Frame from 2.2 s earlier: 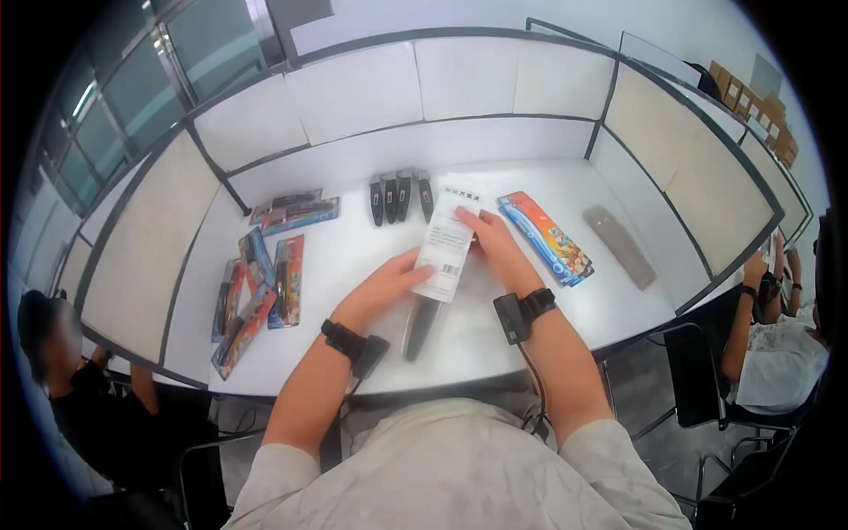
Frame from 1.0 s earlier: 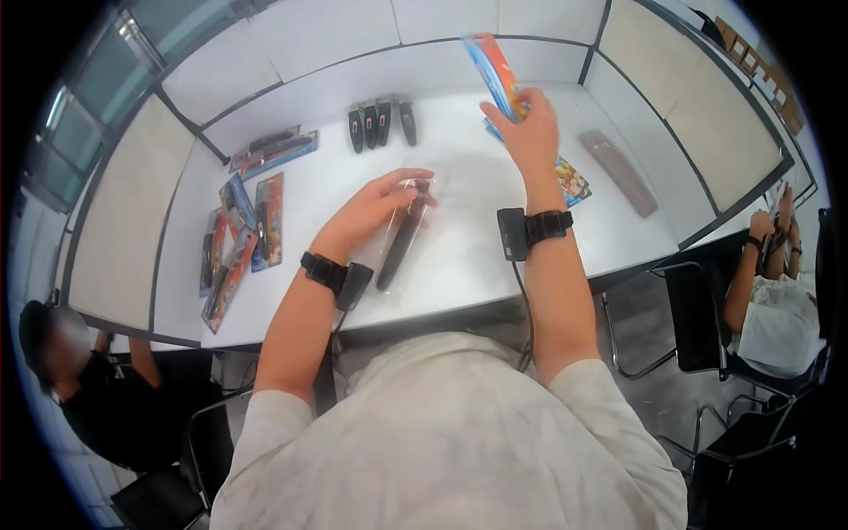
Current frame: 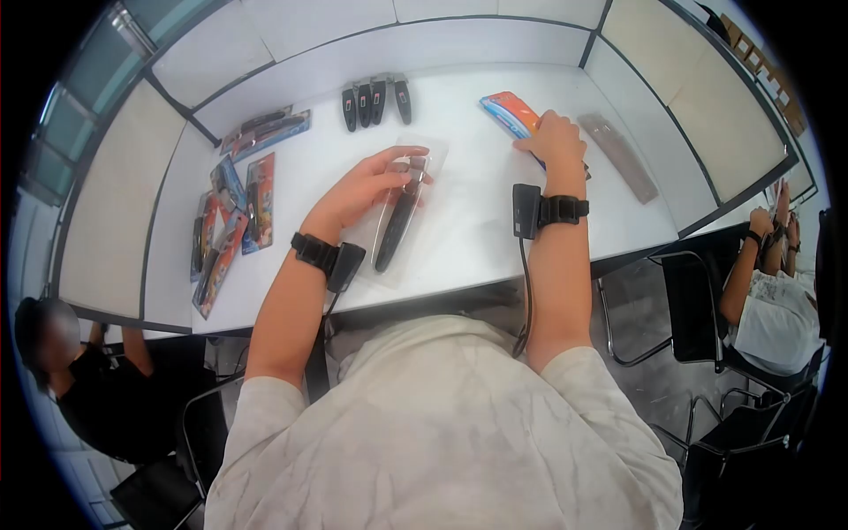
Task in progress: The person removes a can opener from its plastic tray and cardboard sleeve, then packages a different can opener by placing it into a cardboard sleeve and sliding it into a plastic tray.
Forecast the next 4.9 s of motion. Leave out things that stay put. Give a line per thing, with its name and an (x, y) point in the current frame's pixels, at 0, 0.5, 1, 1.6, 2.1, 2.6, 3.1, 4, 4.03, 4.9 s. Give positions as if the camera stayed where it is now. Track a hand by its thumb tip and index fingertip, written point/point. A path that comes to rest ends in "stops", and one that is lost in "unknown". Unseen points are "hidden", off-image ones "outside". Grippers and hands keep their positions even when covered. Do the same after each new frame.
stack of printed cardboard sleeves: (526, 129) (528, 127) (526, 90) (550, 80) (530, 105) (534, 131) stops
clear plastic tray: (403, 212) (402, 211) (403, 210) (403, 212) (404, 213) (406, 204) (382, 181) (380, 187) (380, 187) (388, 185)
black-handled can opener: (400, 215) (400, 214) (400, 214) (401, 215) (401, 216) (405, 208) (380, 181) (376, 185) (377, 185) (383, 186)
left hand: (410, 178)/(427, 155) (410, 178)/(427, 156) (409, 179)/(426, 156) (409, 179)/(428, 157) (411, 178)/(429, 157) (398, 151)/(424, 143) (362, 130)/(381, 120) (373, 154)/(388, 135) (373, 155)/(387, 134) (388, 156)/(389, 131)
right hand: (521, 146)/(543, 128) (526, 143)/(544, 122) (511, 111)/(540, 88) (511, 88)/(560, 77) (518, 115)/(537, 101) (480, 97)/(485, 97) (419, 144)/(422, 154) (430, 132)/(432, 142) (430, 132)/(432, 141) (441, 121)/(439, 129)

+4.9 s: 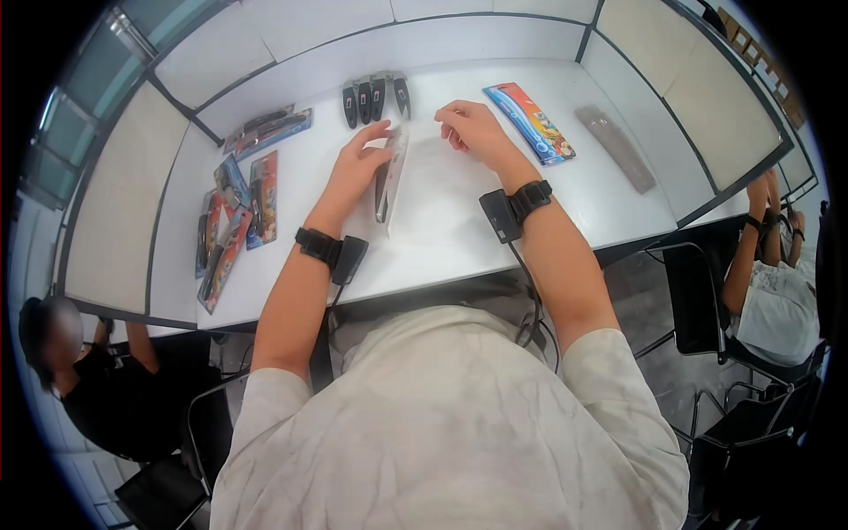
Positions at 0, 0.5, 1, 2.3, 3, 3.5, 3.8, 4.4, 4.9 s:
clear plastic tray: (390, 179) (390, 177) (383, 167) (619, 139) hidden hidden hidden hidden hidden
stack of clear plastic trays: (616, 148) (616, 148) (616, 148) (616, 148) (609, 145) (605, 144) (523, 123) (403, 136) (404, 136)
black-handled can opener: (384, 180) (416, 195) stops
left hand: (389, 151)/(389, 127) (397, 155)/(393, 130) (388, 142)/(372, 117) (361, 131)/(363, 119) (364, 133)/(365, 125) (364, 134)/(368, 126) (371, 133)/(373, 123) (405, 152)/(419, 154) (408, 153)/(422, 157)
right hand: (439, 116)/(438, 124) (441, 113)/(440, 120) (423, 118)/(420, 134) (636, 112)/(629, 100) (611, 161)/(620, 130) (605, 161)/(623, 134) (527, 150)/(543, 116) (411, 155)/(411, 138) (415, 157)/(415, 136)

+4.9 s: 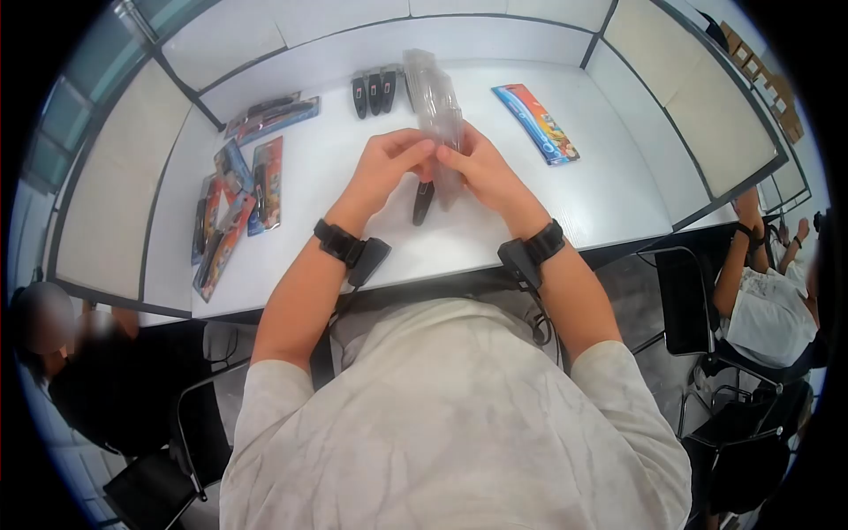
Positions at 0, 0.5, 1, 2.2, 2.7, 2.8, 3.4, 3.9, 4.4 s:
stack of clear plastic trays: (436, 125) (431, 125) (135, 304) hidden hidden hidden hidden hidden hidden
black-handled can opener: (424, 197) (424, 197) (424, 197) (424, 197) (440, 180) (443, 180) (469, 102) (450, 78) (434, 123)
bunch of black-handled can openers: (376, 91) (376, 91) (376, 91) (376, 91) (376, 91) (376, 91) (376, 91) (384, 86) (388, 126)
left hand: (428, 144)/(439, 149) (428, 142)/(437, 140) (134, 319)/(123, 292) (134, 309)/(137, 306) (163, 317)/(161, 311) (162, 325)/(154, 322) (364, 218)/(377, 170) (394, 110)/(383, 84) (394, 142)/(375, 110)
right hand: (436, 148)/(433, 128) (430, 154)/(440, 120) (425, 167)/(423, 168) (431, 174)/(429, 172) (428, 176)/(429, 172) (427, 178)/(430, 171) (460, 122)/(455, 106) (420, 101)/(429, 76) (432, 147)/(411, 111)

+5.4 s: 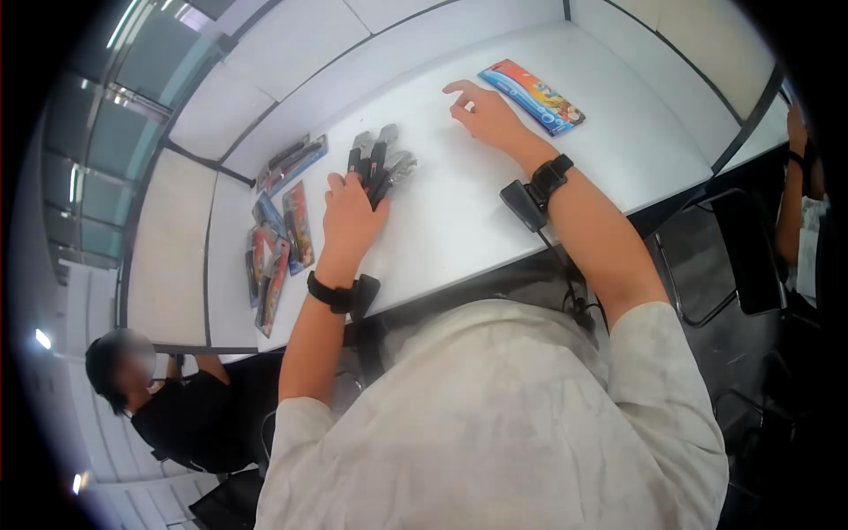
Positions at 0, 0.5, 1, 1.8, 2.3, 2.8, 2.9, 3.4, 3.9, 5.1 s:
stack of printed cardboard sleeves: (533, 97) (533, 97) (533, 97) (533, 97) (533, 97) (533, 97) (533, 97) (533, 97) (533, 97) (396, 155)
bunch of black-handled can openers: (375, 168) (372, 156) (371, 148) (294, 171) (180, 424) hidden hidden hidden hidden hidden
left hand: (385, 203)/(358, 179) (366, 174)/(350, 162) (387, 165)/(350, 162) (316, 192)/(317, 175) (187, 397)/(179, 394) (213, 340)/(212, 335) (217, 333)/(215, 328) (221, 327)/(220, 321) (221, 332)/(219, 325) (420, 188)/(426, 179)
right hand: (454, 110)/(446, 94) (456, 109)/(451, 95) (458, 108)/(452, 94) (459, 108)/(452, 94) (460, 111)/(453, 95) (462, 111)/(454, 95) (460, 111)/(453, 97) (462, 112)/(453, 96) (486, 92)/(483, 72) (404, 159)/(391, 154)

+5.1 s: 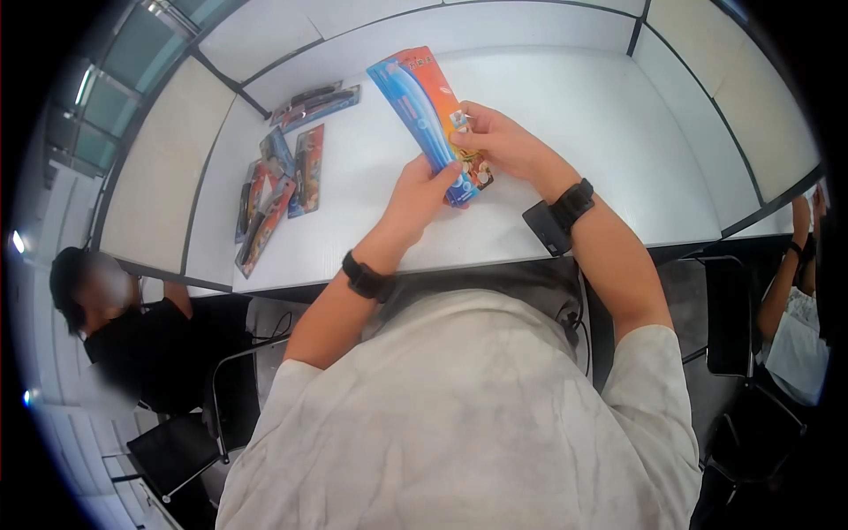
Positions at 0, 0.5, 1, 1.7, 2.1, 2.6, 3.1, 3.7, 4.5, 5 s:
stack of printed cardboard sleeves: (431, 126) (122, 337) hidden hidden hidden hidden hidden hidden hidden hidden
clear plastic tray holding a can opener: (265, 227) (265, 227) (265, 227) (265, 227) (265, 227) (265, 219) (349, 159) (452, 160) (449, 144) (446, 142)
printed cardboard sleeve: (268, 228) (268, 228) (268, 228) (268, 228) (268, 228) (268, 219) (352, 161) (455, 163) (452, 146) (450, 144)
left hand: (460, 164)/(465, 157) (144, 327)/(128, 310) (182, 273)/(184, 263) (185, 269)/(187, 264) (184, 279)/(175, 273) (271, 231)/(259, 205) (340, 191)/(335, 150) (422, 173)/(425, 148) (423, 161)/(412, 142) (415, 157)/(407, 138)
right hand: (451, 130)/(436, 122) (512, 78)/(472, 99) (507, 79)/(472, 104) (497, 88)/(472, 111) (493, 92)/(472, 111) (487, 98)/(473, 114) (489, 99)/(476, 112) (499, 128)/(503, 127) (499, 131)/(509, 140) (504, 128)/(511, 137)

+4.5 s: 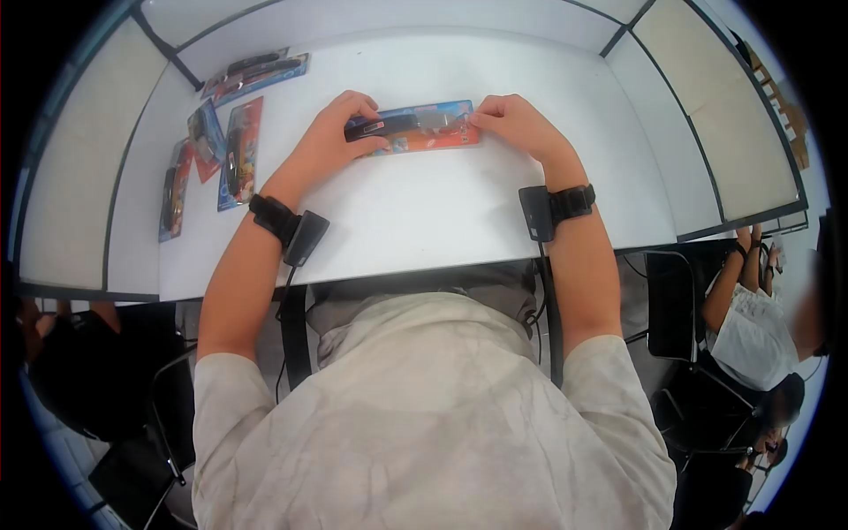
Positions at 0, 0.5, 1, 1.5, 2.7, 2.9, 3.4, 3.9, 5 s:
clear plastic tray holding a can opener: (411, 127) (407, 125) (404, 120) (405, 119) (397, 122) (395, 122) (389, 119) (382, 111) (376, 108)
printed cardboard sleeve: (415, 130) (411, 127) (409, 123) (410, 121) (410, 122) (411, 122) (433, 118) (463, 111) (489, 106)
left hand: (383, 145)/(373, 122) (373, 140)/(366, 117) (373, 132)/(364, 112) (370, 132)/(365, 111) (333, 149)/(344, 106) (335, 148)/(343, 108) (326, 143)/(337, 111) (322, 134)/(331, 103) (324, 127)/(326, 97)
right hand: (471, 118)/(479, 129) (476, 116)/(481, 126) (477, 104)/(471, 117) (475, 107)/(470, 119) (482, 111)/(480, 116) (485, 110)/(483, 115) (503, 108)/(503, 118) (528, 107)/(530, 111) (501, 104)/(497, 89)

